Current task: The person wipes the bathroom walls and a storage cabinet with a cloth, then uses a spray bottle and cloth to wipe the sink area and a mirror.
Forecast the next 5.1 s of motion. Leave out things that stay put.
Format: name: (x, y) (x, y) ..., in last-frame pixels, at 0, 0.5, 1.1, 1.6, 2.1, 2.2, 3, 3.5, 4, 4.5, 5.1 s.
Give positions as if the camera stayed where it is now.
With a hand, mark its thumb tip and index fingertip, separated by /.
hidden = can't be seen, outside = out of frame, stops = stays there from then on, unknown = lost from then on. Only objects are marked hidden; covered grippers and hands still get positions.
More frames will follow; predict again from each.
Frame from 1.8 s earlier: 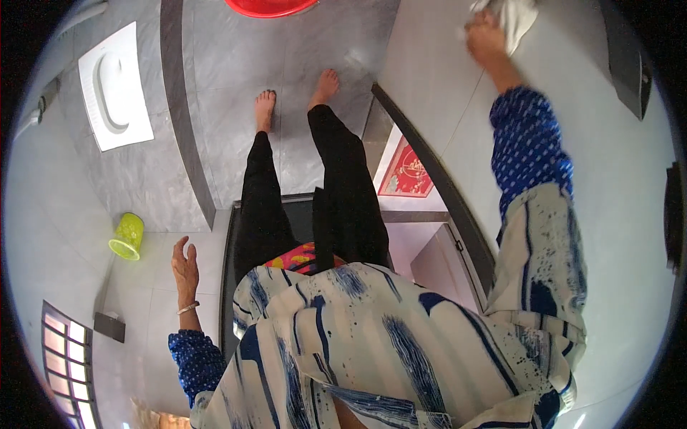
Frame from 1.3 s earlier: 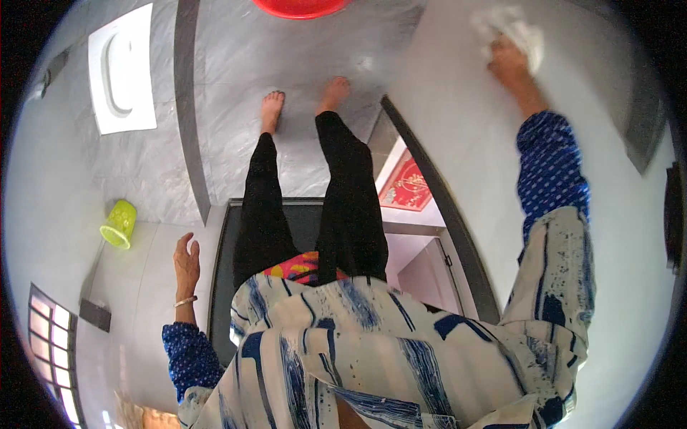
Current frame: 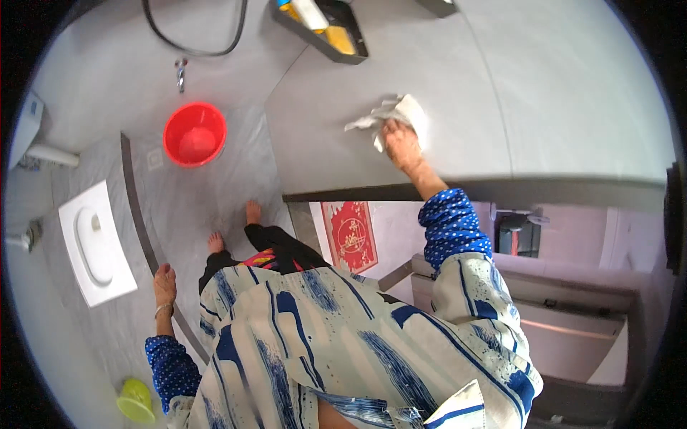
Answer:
white cleaning cloth: (399, 116) (619, 115) (428, 44) outside (448, 115) (443, 102) (380, 32) (415, 114) (610, 50) (482, 94) (299, 219)
left hand: (170, 270)/(168, 267) (173, 250)/(170, 247) (180, 298)/(180, 297) (192, 302)/(191, 300) (169, 276)/(167, 274) (172, 280)/(171, 279) (182, 299)/(181, 297) (180, 284)/(179, 283) (200, 200)/(199, 196) (245, 199)/(245, 190) (289, 227)/(281, 195)
right hand: (389, 137)/(386, 129) (560, 71)/(574, 54) (403, 38)/(401, 25) outside (428, 106)/(426, 88) (425, 92)/(423, 73) (362, 32)/(359, 30) (396, 118)/(393, 108) unknown

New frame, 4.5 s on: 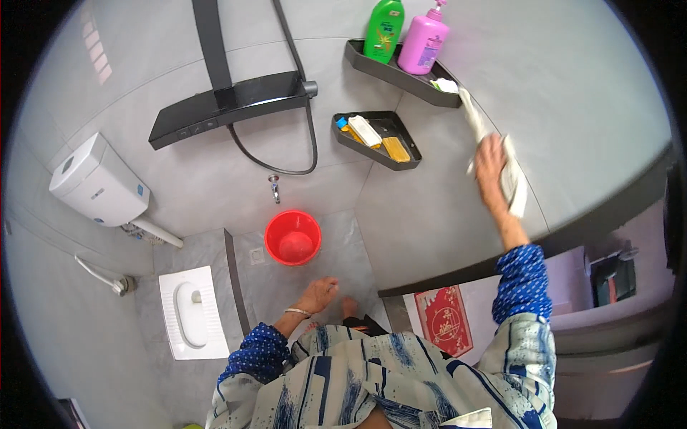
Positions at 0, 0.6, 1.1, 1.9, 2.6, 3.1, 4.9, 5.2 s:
white cleaning cloth: (501, 163) (377, 302) (412, 295) (582, 181) (558, 210) (606, 124) (511, 227) (446, 256)
left hand: (335, 289)/(335, 283) (369, 307)/(364, 285) (401, 313)/(401, 285) (571, 172)/(591, 149) (560, 214)/(557, 172) (602, 134)/(623, 105) (514, 230)/(521, 203) (446, 252)/(451, 238)
right hand: (479, 158)/(478, 142) (392, 290)/(389, 286) (418, 280)/(418, 274) (586, 228)/(609, 216) (587, 234)/(609, 217) (587, 237)/(609, 221) (563, 220)/(577, 206) (537, 208)/(555, 195)

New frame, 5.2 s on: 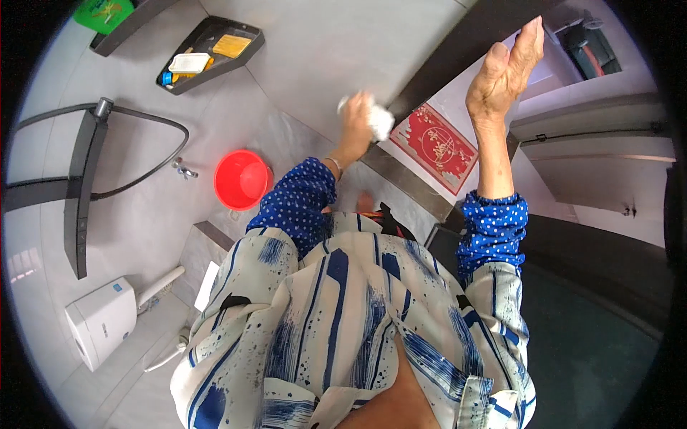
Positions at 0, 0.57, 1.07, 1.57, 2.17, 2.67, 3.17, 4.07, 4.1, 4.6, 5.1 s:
white cleaning cloth: (372, 118) (350, 70) (328, 96) (285, 83) (316, 92) (359, 123) (384, 84) (412, 47) (420, 39) (496, 29) hidden
left hand: (371, 112)/(367, 93) (389, 81)/(358, 61) (337, 87)/(344, 89) (310, 74)/(309, 82) (316, 80)/(325, 88) (372, 117)/(373, 124) (402, 105)/(399, 90) (427, 72)/(428, 54) (436, 66)/(438, 46) unknown
right hand: (501, 43)/(533, 17) outside (475, 0)/outside outside outside (490, 9)/(546, 2) (480, 1)/outside (487, 9)/outside (490, 13)/outside (531, 91)/(563, 67) (521, 144)/(533, 126)

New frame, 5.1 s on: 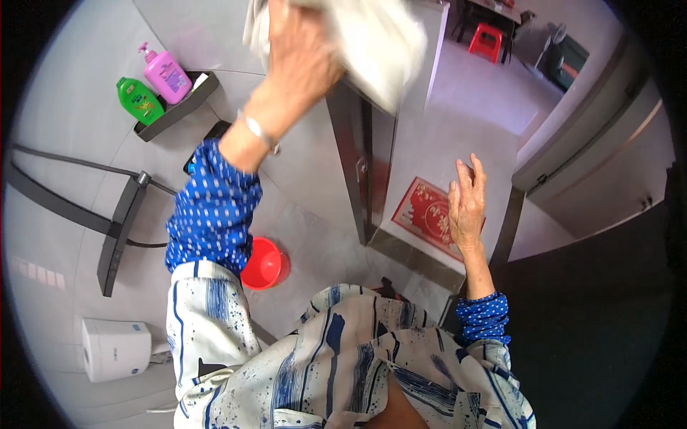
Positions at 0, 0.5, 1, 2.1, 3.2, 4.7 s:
white cleaning cloth: (360, 41) (402, 233) (456, 206) (501, 112) (434, 45) (410, 25)
left hand: (361, 13)/(406, 3) (387, 220)/(393, 218) (453, 205)/(456, 204) (496, 94)/(494, 100) (443, 49)/(439, 45) (397, 38)/(389, 32)
right hand: (455, 184)/(461, 162) (438, 243)/(433, 231) (463, 211)/(446, 212) (515, 133)/(503, 127) (439, 47)/(430, 51) (409, 30)/(410, 22)

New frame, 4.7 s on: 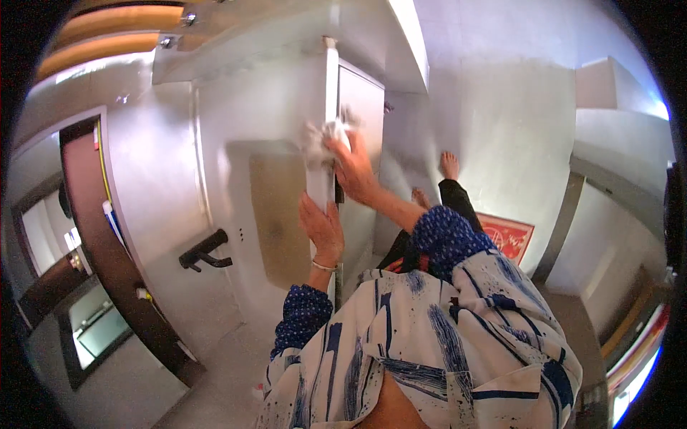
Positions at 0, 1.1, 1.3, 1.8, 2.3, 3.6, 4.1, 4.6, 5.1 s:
white cleaning cloth: (331, 139) (394, 72) (376, 133) (380, 109) (384, 130) (351, 108) (352, 174) (360, 101) (371, 215)
left hand: (333, 205)/(306, 194) (343, 182)/(317, 165) (336, 183)/(308, 168) (331, 192)/(302, 178) (341, 183)/(314, 166) (332, 196)/(305, 180) (333, 195)/(310, 178) (325, 194)/(305, 178) (321, 201)/(303, 186)
right hand: (339, 160)/(324, 141) (383, 76)/(388, 67) (373, 135)/(379, 127) (372, 110)/(375, 108) (378, 136)/(388, 125) (353, 93)/(354, 78) (358, 181)/(358, 174) (346, 131)/(343, 121) (355, 237)/(343, 226)

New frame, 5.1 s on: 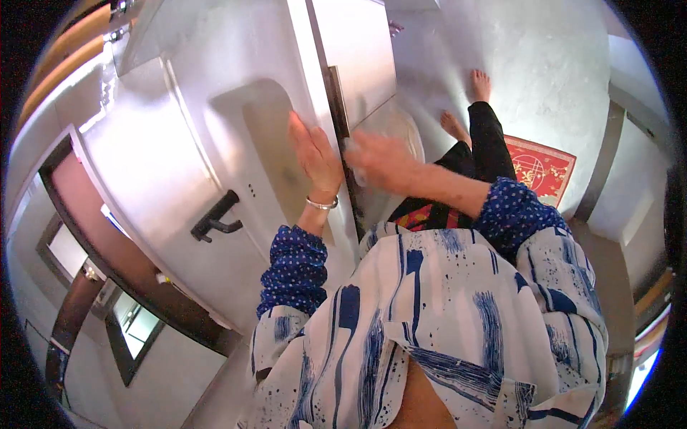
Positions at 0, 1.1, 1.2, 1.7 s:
white cleaning cloth: (384, 139) (408, 80) (415, 78) (392, 76)
left hand: (316, 130)/(294, 116) (320, 114)/(303, 103) (324, 112)/(308, 100) (323, 111)/(306, 97)
right hand: (367, 168)/(350, 156) (398, 91)/(405, 80) (403, 90)/(408, 80) (386, 71)/(393, 56)

